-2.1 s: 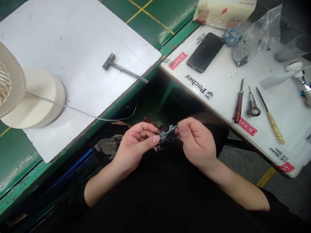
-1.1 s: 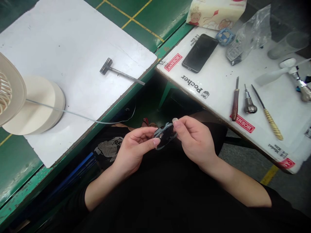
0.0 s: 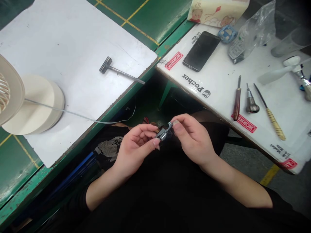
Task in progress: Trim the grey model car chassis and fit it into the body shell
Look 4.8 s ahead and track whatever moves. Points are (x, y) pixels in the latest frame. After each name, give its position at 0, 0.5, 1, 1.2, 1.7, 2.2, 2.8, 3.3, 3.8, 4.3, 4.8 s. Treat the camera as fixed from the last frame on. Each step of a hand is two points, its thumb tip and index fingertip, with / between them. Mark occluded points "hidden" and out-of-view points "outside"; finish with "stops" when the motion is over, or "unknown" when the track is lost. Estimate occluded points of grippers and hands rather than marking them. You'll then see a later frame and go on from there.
grey model car body shell: (164, 133) (172, 141) (175, 146) (176, 146) (175, 147) (175, 149) (175, 151) (175, 151) (175, 152) (174, 151) (172, 152)
left hand: (162, 140)/(157, 130) (164, 155)/(167, 147) (165, 157)/(166, 155) (165, 158)/(169, 155) (163, 156)/(171, 149) (169, 161)/(171, 157) (166, 162)/(169, 162) (168, 168)/(167, 166) (170, 168)/(164, 162) (168, 166)/(161, 159) (167, 167)/(160, 161)
right hand: (171, 122)/(170, 127) (160, 161)/(173, 116) (161, 164)/(172, 128) (160, 165)/(172, 129) (182, 174)/(170, 129) (181, 176)/(172, 135) (180, 176)/(169, 138) (180, 176)/(171, 136) (178, 178)/(172, 139) (175, 177)/(168, 140) (175, 179)/(167, 143)

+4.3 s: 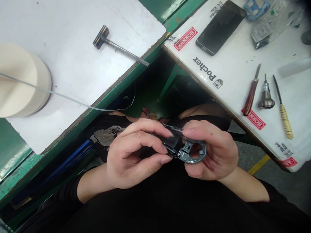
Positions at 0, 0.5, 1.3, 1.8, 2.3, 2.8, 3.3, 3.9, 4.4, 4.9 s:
left hand: (173, 162)/(165, 154) (171, 162)/(164, 156) (172, 164)/(164, 157) (172, 165)/(164, 157) (172, 166)/(164, 158) (175, 175)/(167, 158) (176, 163)/(168, 152) (171, 162)/(164, 157) stops
right hand: (182, 175)/(177, 133) (182, 178)/(175, 137) (179, 180)/(174, 137) (179, 180)/(175, 139) (177, 181)/(177, 141) (183, 173)/(182, 134) (189, 172)/(196, 132) (188, 171)/(186, 133) (188, 170)/(185, 134) (187, 171)/(193, 135)

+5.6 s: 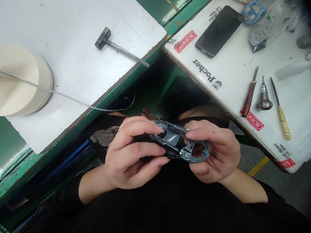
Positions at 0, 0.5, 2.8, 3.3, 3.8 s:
grey model car body shell: (179, 142) (179, 142) (190, 139) (181, 126) (173, 115)
right hand: (182, 171)/(192, 134) (181, 171)/(192, 134) (199, 132)/(173, 122) (213, 111)/(200, 103) (299, 57)/(310, 57)

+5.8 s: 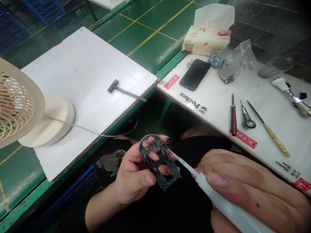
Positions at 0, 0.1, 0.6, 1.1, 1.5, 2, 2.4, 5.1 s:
white plastic glue bottle: (226, 206) (228, 206) (226, 202) (218, 201) (216, 200) (214, 200) (212, 198) hidden
left hand: (159, 180)/(156, 157) (158, 177)/(155, 156) (156, 179)/(152, 159) (153, 184)/(154, 159) (157, 183)/(153, 158) (157, 179)/(154, 158) stops
right hand: (197, 227)/(201, 187) (199, 225)/(198, 182) (198, 224)/(193, 174) (188, 224)/(189, 172) (186, 225)/(187, 171) (188, 223)/(187, 172) (190, 215)/(189, 170) unknown

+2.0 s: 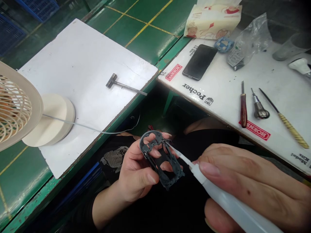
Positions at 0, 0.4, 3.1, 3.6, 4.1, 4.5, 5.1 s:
right hand: (196, 222)/(194, 169) (199, 214)/(198, 167) unknown

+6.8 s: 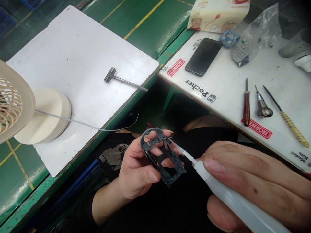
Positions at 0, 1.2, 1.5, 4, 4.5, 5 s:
grey model car body shell: (163, 157) (156, 132) (166, 126) outside outside hidden
white plastic glue bottle: (234, 201) outside (287, 72) (260, 74) (260, 74) hidden
left hand: (162, 172)/(157, 152) (158, 128)/(156, 122) (179, 121)/(170, 118) unknown
right hand: (194, 206)/(211, 158) (297, 81)/(301, 78) (275, 66)/(276, 69) unknown

